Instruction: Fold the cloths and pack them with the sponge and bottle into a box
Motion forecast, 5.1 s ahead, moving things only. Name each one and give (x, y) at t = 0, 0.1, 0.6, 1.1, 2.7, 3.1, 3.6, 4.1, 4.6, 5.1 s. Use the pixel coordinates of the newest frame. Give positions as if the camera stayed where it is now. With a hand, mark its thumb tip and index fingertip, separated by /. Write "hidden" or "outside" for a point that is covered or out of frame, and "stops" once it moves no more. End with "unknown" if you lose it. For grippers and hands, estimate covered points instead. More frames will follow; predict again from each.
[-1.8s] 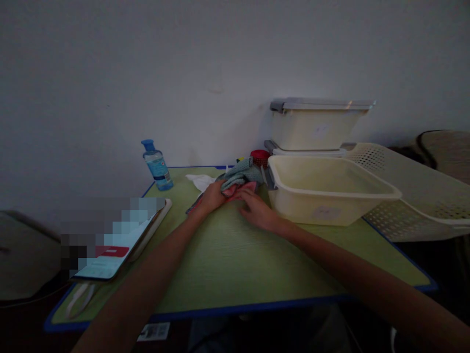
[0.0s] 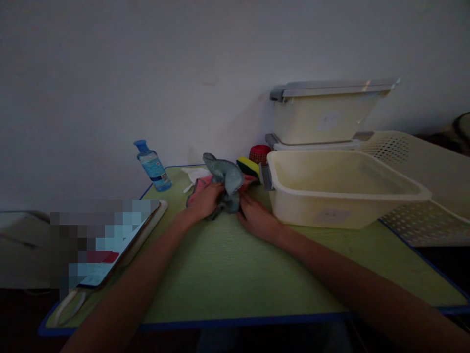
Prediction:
grey-green cloth: (228, 178) (218, 175) (214, 182) (213, 181) (219, 201) (222, 197) (220, 192) (218, 189) (224, 171) (230, 152)
pink cloth: (203, 185) (203, 185) (203, 185) (203, 185) (223, 183) (226, 180) (238, 189) (235, 191) (226, 186) (238, 158)
yellow and green sponge: (249, 167) (249, 167) (249, 167) (249, 167) (249, 167) (249, 167) (237, 175) (230, 162) (209, 174) (222, 171)
left hand: (222, 200)/(232, 196) (220, 196)/(228, 189) (219, 192)/(223, 185) (224, 188)/(222, 172) (220, 188)/(222, 176) (223, 191)/(223, 187) (221, 197)/(220, 199) (220, 193)/(220, 194) (218, 179)/(221, 177) (202, 181)/(208, 176)
right hand: (238, 211)/(228, 193) (239, 211)/(231, 192) (239, 211)/(231, 196) (238, 211)/(230, 202) (221, 187)/(226, 171) (227, 184)/(233, 179) (239, 178)/(250, 169) (238, 170)/(247, 155) (217, 177)/(222, 172) (229, 178)/(230, 165)

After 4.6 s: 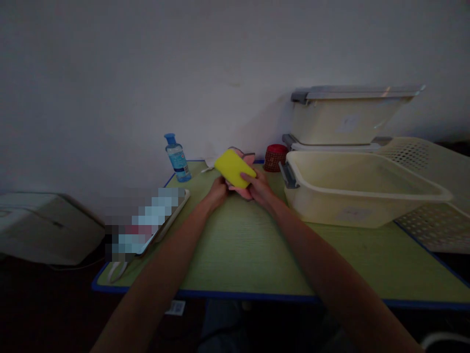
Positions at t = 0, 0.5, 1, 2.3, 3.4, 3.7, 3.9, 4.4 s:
grey-green cloth: (244, 167) (250, 149) stops
pink cloth: (245, 180) (258, 155) (264, 164) stops
yellow and green sponge: (235, 168) (244, 166) (231, 182) (254, 222) (256, 224) (260, 214) (262, 206) (265, 206)
left hand: (238, 174)/(239, 173) (222, 175)/(227, 171) (220, 170)/(233, 168) (241, 223)/(262, 194) (243, 224)/(265, 206) (252, 211)/(264, 190) (257, 217)/(262, 176) (263, 228)/(269, 184)
right hand: (239, 172)/(243, 168) (248, 174)/(249, 162) (239, 184)/(241, 175) (263, 257)/(271, 191) (265, 241)/(272, 201) (264, 233)/(279, 197) (263, 227)/(279, 192) (263, 227)/(278, 189)

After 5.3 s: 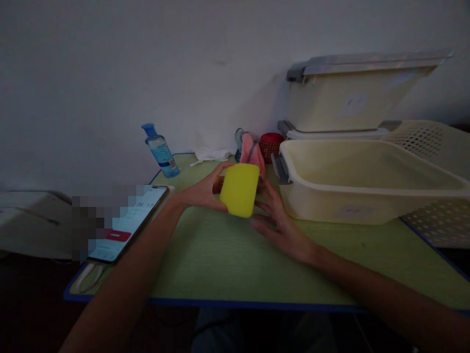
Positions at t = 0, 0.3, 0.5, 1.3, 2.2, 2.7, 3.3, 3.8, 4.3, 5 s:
yellow and green sponge: (240, 189) (251, 203) (251, 203) (255, 204) (257, 195) (256, 193) (260, 184) (272, 199) (251, 176) (237, 168)
lidless cream plastic box: (360, 180) (360, 180) (360, 180) (360, 180) (360, 180) (360, 180) (360, 180) (360, 180) (360, 180) (344, 175)
left hand: (231, 214)/(241, 167) (241, 228)/(254, 174) (239, 234)/(253, 169) (246, 225)/(254, 182) (253, 220)/(258, 169) (257, 219)/(258, 164) (267, 213)/(253, 156) (274, 230)/(268, 166) (259, 205)/(236, 160) (248, 186)/(225, 160)
right hand: (254, 222)/(263, 179) (259, 205)/(255, 191) (260, 205)/(255, 192) (263, 205)/(258, 189) (269, 199)/(263, 187) (270, 193)/(260, 186) (276, 183)/(262, 192) (286, 184)/(258, 194) (254, 229)/(254, 237) (376, 205)/(369, 207)

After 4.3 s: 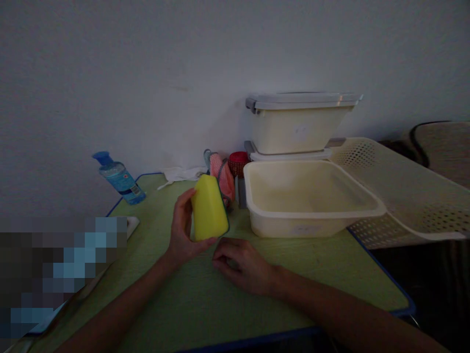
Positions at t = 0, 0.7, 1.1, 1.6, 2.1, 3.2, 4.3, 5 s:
yellow and green sponge: (209, 208) (197, 194) (156, 179) (250, 206) (261, 204) (276, 204) (276, 203) (304, 195)
lidless cream plastic box: (306, 198) (295, 196) (271, 198) (268, 202) (260, 206) (254, 208) (256, 208) (261, 211)
left hand: (217, 238)/(194, 192) (208, 216)/(185, 191) (182, 212)/(140, 187) (247, 244)/(261, 203) (260, 225)/(268, 205) (264, 234)/(281, 213) (260, 238)/(275, 222) (206, 217)/(202, 177)
right hand: (212, 263)/(214, 269) (318, 225)/(315, 226) (297, 239)/(285, 243) (287, 251)/(280, 255) (277, 256)/(272, 256) (276, 258)/(273, 261) (321, 234)/(320, 219) (320, 226)/(321, 211)

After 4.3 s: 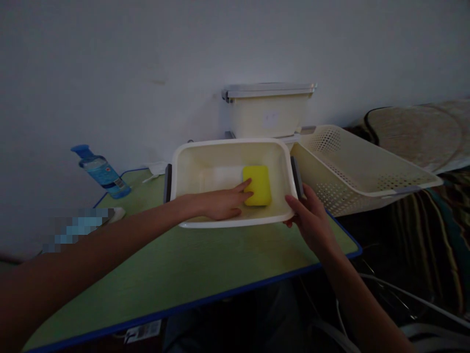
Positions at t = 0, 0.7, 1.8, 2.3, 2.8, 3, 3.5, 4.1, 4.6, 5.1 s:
grey-green cloth: (189, 151) (189, 151) (189, 151) (189, 151) (189, 151) (189, 151) (189, 151) (189, 151) (189, 151) (187, 169)
pink cloth: (192, 163) (192, 163) (192, 163) (192, 163) (192, 163) (196, 169) (194, 169) (195, 173) (202, 181) (201, 181)
yellow and green sponge: (257, 185) (279, 175) stops
lidless cream plastic box: (233, 182) (235, 183) (272, 172) stops
left hand: (240, 210)/(253, 198) (187, 192)/(181, 158) (226, 171)/(227, 150) (229, 170)/(231, 153) (210, 166)/(213, 159) (200, 181)/(201, 175) (203, 192)/(206, 187) (191, 192)/(197, 175) (178, 179)/(181, 173) (189, 184)/(181, 165)
right hand: (284, 195)/(287, 187) (284, 190)/(288, 182) (317, 166)/(331, 166) (320, 163)/(342, 158) (331, 163)/(350, 159) (298, 179)/(304, 182) (200, 211)/(196, 213) (201, 214)/(196, 215) (201, 214)/(196, 214) (201, 215)/(188, 205)

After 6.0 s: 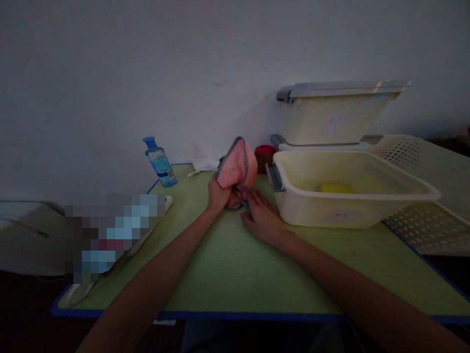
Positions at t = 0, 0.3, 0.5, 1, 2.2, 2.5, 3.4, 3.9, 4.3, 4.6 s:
grey-green cloth: (220, 165) (236, 162) (236, 162) (236, 162) (229, 177) (234, 173) (218, 179) (218, 179) (223, 168) (221, 168)
pink cloth: (238, 169) (248, 177) (253, 185) (253, 185) (253, 185) (253, 185) (253, 185) (253, 185) (253, 174) (253, 174)
white cloth: (205, 165) (205, 165) (205, 165) (208, 164) (213, 198) (207, 219) (207, 219) (207, 219) (208, 205) (211, 196)
small red basket: (265, 158) (265, 158) (265, 158) (265, 158) (265, 158) (265, 158) (226, 159) (226, 153) stops
left hand: (234, 182)/(234, 174) (245, 192)/(251, 187) (223, 173)/(233, 170) (224, 171)/(220, 166) (226, 191)/(220, 200) (236, 170)/(235, 162) (230, 159)/(220, 145) (232, 200)/(228, 189) (225, 178)/(224, 168) (216, 178)/(212, 174)
right hand: (245, 213)/(243, 193) (244, 214)/(245, 196) (244, 214)/(242, 198) (243, 214)/(240, 203) (236, 219)/(233, 207) (236, 219)/(233, 208) (237, 219)/(231, 207) (236, 218)/(232, 207) (234, 195)/(236, 188) (237, 194)/(237, 187)

